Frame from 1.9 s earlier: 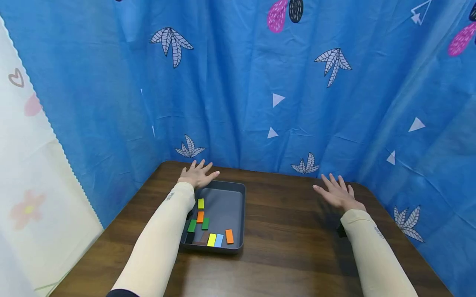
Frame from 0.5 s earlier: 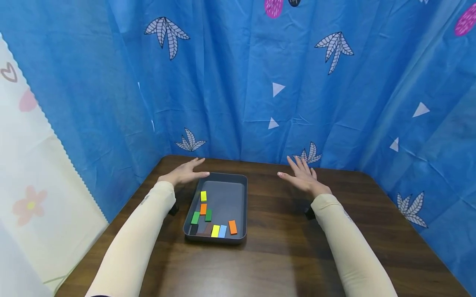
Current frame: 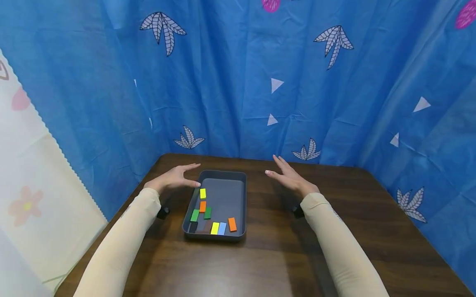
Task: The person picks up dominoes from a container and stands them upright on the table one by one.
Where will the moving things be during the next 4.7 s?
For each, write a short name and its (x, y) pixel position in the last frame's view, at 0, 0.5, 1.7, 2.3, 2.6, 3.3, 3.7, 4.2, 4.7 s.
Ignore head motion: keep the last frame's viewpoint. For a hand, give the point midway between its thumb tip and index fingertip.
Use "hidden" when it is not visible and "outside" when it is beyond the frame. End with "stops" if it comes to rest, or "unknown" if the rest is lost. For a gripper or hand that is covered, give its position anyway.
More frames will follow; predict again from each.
left hand: (199, 175) (193, 189) (192, 203) stops
right hand: (271, 163) (255, 167) (222, 185) (210, 193) (208, 198) (205, 207) (205, 211) stops

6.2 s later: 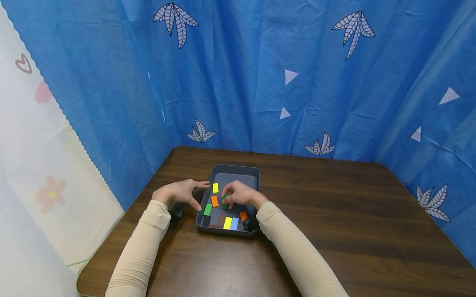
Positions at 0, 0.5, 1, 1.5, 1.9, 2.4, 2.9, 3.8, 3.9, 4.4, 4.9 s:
green domino: (225, 204) (228, 193) (233, 190) (239, 188) (246, 186) (256, 184) (266, 184) (279, 185) (281, 186) (284, 188) (285, 189)
right hand: (221, 203) (223, 197) (227, 189) (239, 182) (245, 180) (252, 180) (263, 177) (277, 177) (278, 178) (283, 181) (285, 182)

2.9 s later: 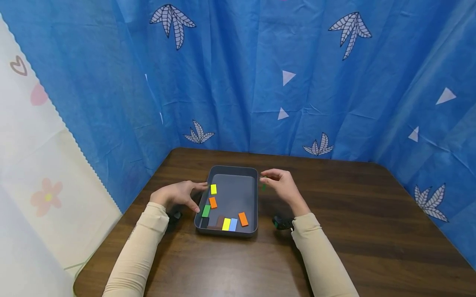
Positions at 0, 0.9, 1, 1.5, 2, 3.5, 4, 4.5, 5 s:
green domino: (264, 185) (277, 185) (279, 186) (282, 189) stops
right hand: (261, 178) (275, 178) (276, 178) (281, 181) (283, 183) (280, 190) (280, 190) (283, 183) (266, 169)

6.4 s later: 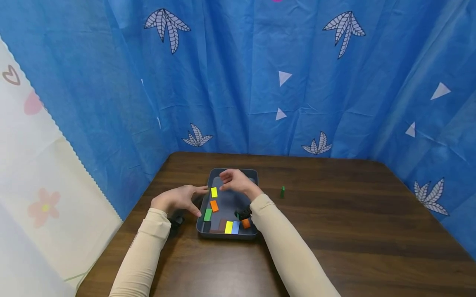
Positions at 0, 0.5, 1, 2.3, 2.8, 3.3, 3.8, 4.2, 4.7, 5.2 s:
yellow domino: (214, 192) (214, 192) (214, 193) (218, 189) (219, 188) (220, 187) (222, 185) (225, 182) (227, 179) (234, 176)
right hand: (218, 184) (215, 190) (214, 192) (216, 191) (218, 189) (219, 188) (221, 186) (224, 183) (222, 181) (228, 178)

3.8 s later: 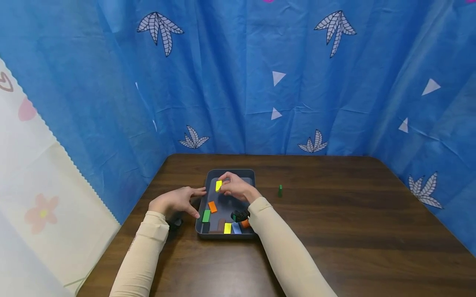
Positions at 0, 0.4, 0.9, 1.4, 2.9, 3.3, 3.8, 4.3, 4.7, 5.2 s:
yellow domino: (219, 186) (221, 183) (223, 179) (230, 176) (272, 173) (279, 172) (288, 172) (289, 178) (289, 182) (288, 185)
right hand: (218, 187) (220, 183) (219, 182) (224, 178) (269, 174) (276, 173) (285, 173) (287, 179) (288, 184) (287, 189)

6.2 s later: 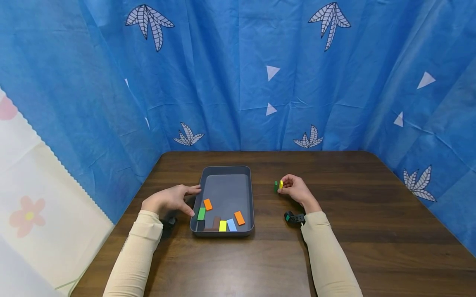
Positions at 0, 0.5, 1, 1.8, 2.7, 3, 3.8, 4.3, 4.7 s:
right hand: (280, 189) (279, 190) (279, 190) (288, 183) (233, 164) (218, 170) (203, 199) (202, 207) (205, 209)

